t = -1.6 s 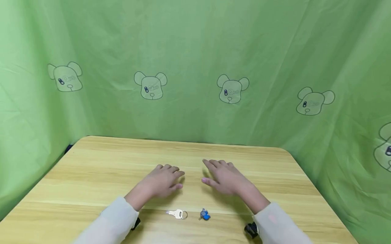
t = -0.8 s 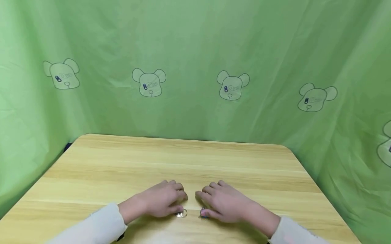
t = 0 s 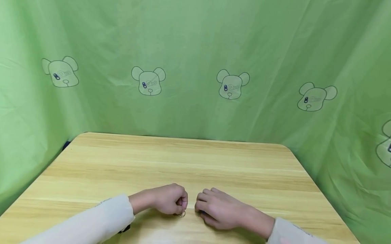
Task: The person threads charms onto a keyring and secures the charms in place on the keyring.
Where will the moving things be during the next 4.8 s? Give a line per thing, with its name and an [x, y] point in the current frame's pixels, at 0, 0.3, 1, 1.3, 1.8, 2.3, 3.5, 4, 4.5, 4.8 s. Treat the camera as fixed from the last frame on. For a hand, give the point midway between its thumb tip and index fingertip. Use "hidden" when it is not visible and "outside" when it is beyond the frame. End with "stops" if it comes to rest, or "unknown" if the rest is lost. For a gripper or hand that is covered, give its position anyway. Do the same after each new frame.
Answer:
silver key on a keyring: [181, 213] [181, 214] [179, 212] [178, 211] [178, 200] [189, 178] [194, 165] stops
blue charm with metal clasp: [202, 213] hidden hidden hidden [206, 190] [202, 171] [203, 160] stops
left hand: [192, 209] [191, 210] [192, 205] [192, 204] [194, 191] [200, 172] [204, 156] stops
right hand: [209, 212] [210, 209] [211, 204] [208, 196] [207, 181] [206, 161] [207, 147] stops

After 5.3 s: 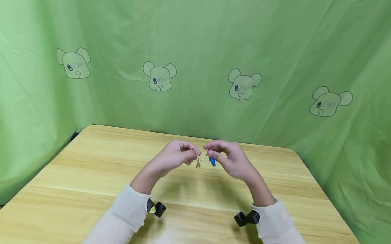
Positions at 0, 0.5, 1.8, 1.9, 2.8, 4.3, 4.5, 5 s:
silver key on a keyring: [199, 163] [199, 163] [200, 155] [199, 156] [202, 152] [199, 151] stops
blue charm with metal clasp: [212, 161] [211, 163] [207, 154] [207, 154] [209, 154] [204, 158] stops
left hand: [208, 154] [208, 156] [214, 151] [214, 150] [213, 145] [208, 143] stops

